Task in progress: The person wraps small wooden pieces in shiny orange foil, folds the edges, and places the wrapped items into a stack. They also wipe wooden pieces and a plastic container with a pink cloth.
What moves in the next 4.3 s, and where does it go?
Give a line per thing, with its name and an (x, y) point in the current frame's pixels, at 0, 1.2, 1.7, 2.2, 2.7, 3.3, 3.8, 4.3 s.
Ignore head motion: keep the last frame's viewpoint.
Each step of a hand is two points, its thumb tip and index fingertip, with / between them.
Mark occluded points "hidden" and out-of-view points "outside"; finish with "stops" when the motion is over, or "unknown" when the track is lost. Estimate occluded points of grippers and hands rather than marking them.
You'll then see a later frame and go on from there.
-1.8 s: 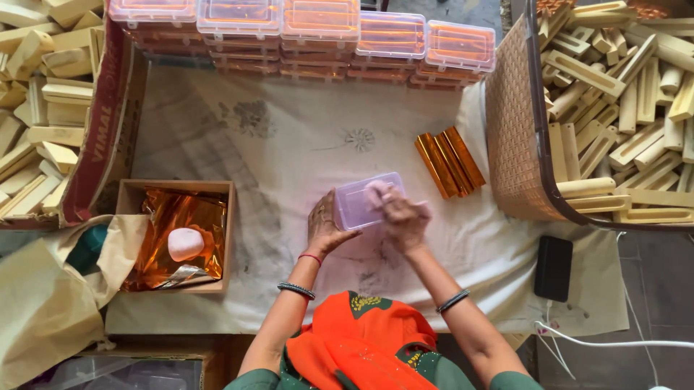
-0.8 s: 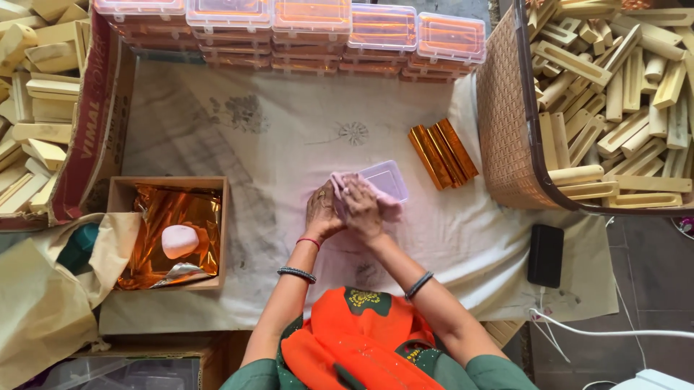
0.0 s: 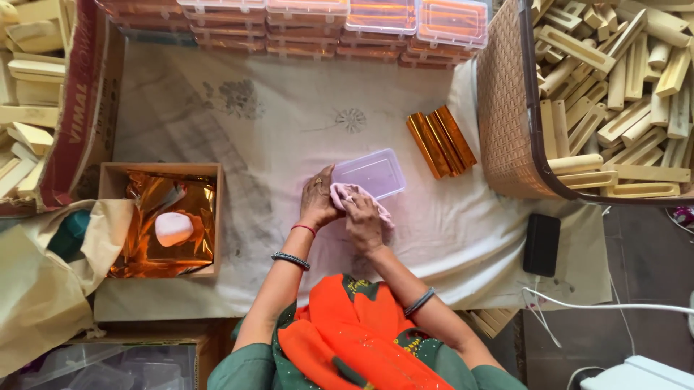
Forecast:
clear plastic hinged box: (369, 178) (369, 172) (373, 172) (373, 170) (371, 181) (355, 172) stops
pink cloth: (356, 200) (376, 158) (407, 202) (390, 156) (387, 151) (386, 183) (380, 173) (375, 147)
left hand: (352, 211)/(332, 164) (360, 197)/(353, 178) (356, 193)/(351, 175) (374, 184)/(363, 154) (375, 197)/(366, 172) (351, 170)/(345, 166) (356, 177)/(352, 178) (354, 177)/(349, 182)
right hand: (354, 210)/(348, 197) (382, 169)/(374, 157) (412, 206)/(407, 199) (392, 174)/(387, 158) (391, 158)/(387, 144) (388, 184)/(387, 179) (383, 181)/(381, 168) (372, 160)/(381, 140)

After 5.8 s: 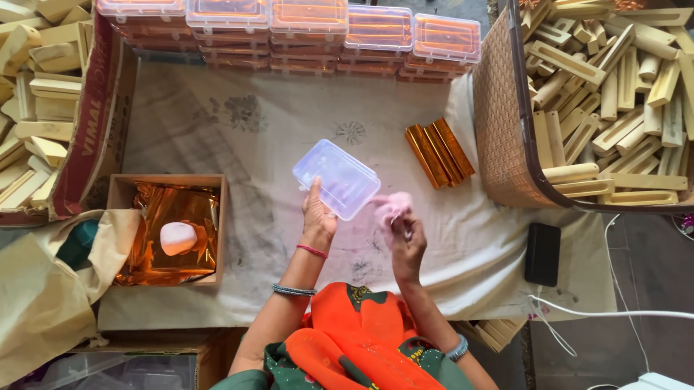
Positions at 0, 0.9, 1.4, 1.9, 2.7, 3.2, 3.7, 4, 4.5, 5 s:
clear plastic hinged box: (336, 179) (367, 201) (346, 206) (339, 210) (350, 212) (346, 209) (336, 198) (355, 195) (366, 208) (364, 204)
pink cloth: (393, 212) (387, 201) (361, 201) (379, 200) (382, 207) (321, 218) (385, 186) (379, 180) (381, 162) (389, 149)
left hand: (316, 179)/(323, 175) (354, 189)/(346, 179) (326, 186)/(351, 177) (309, 188)/(347, 173) (320, 187)/(342, 179) (333, 191)/(358, 191) (280, 201)/(300, 192) (315, 181)/(339, 183) (330, 183)/(356, 176) (324, 183)/(352, 169)
right hand: (392, 219)/(390, 222) (368, 214)/(385, 191) (349, 232)/(347, 221) (384, 192)/(378, 197) (390, 202)/(394, 204) (322, 240)/(315, 234) (382, 190)/(385, 183) (381, 186)/(384, 177) (364, 174)/(363, 165) (373, 166)/(373, 159)

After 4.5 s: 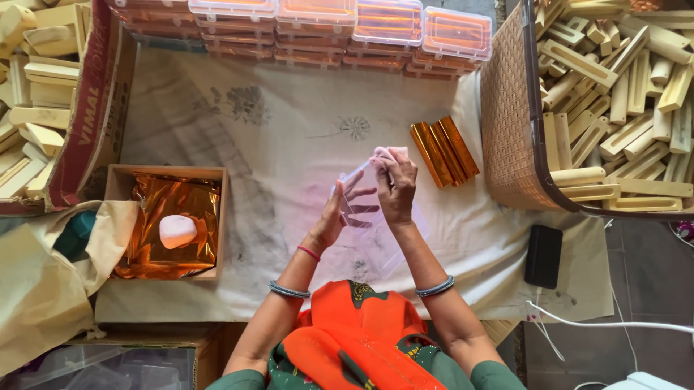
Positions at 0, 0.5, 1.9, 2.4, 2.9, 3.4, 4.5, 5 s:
clear plastic hinged box: (371, 206) (371, 203) (371, 196) (370, 204) (375, 175) (385, 161) (387, 177) (383, 171)
pink cloth: (388, 159) (398, 146) (377, 196) (399, 199) (376, 186) (381, 174) (377, 195) (349, 230)
left hand: (335, 180)/(361, 172) (330, 180)/(358, 165) (351, 174)/(363, 183) (349, 206)/(353, 207) (358, 169)/(362, 178) (359, 170)/(370, 171) (372, 176)/(365, 182) (363, 172)/(360, 183)
right hand: (370, 171)/(370, 162) (380, 163)/(381, 156) (368, 208)/(361, 202) (381, 217)/(380, 200) (361, 210)/(355, 192) (371, 193)/(386, 179) (373, 212)/(365, 204) (346, 235)/(342, 230)

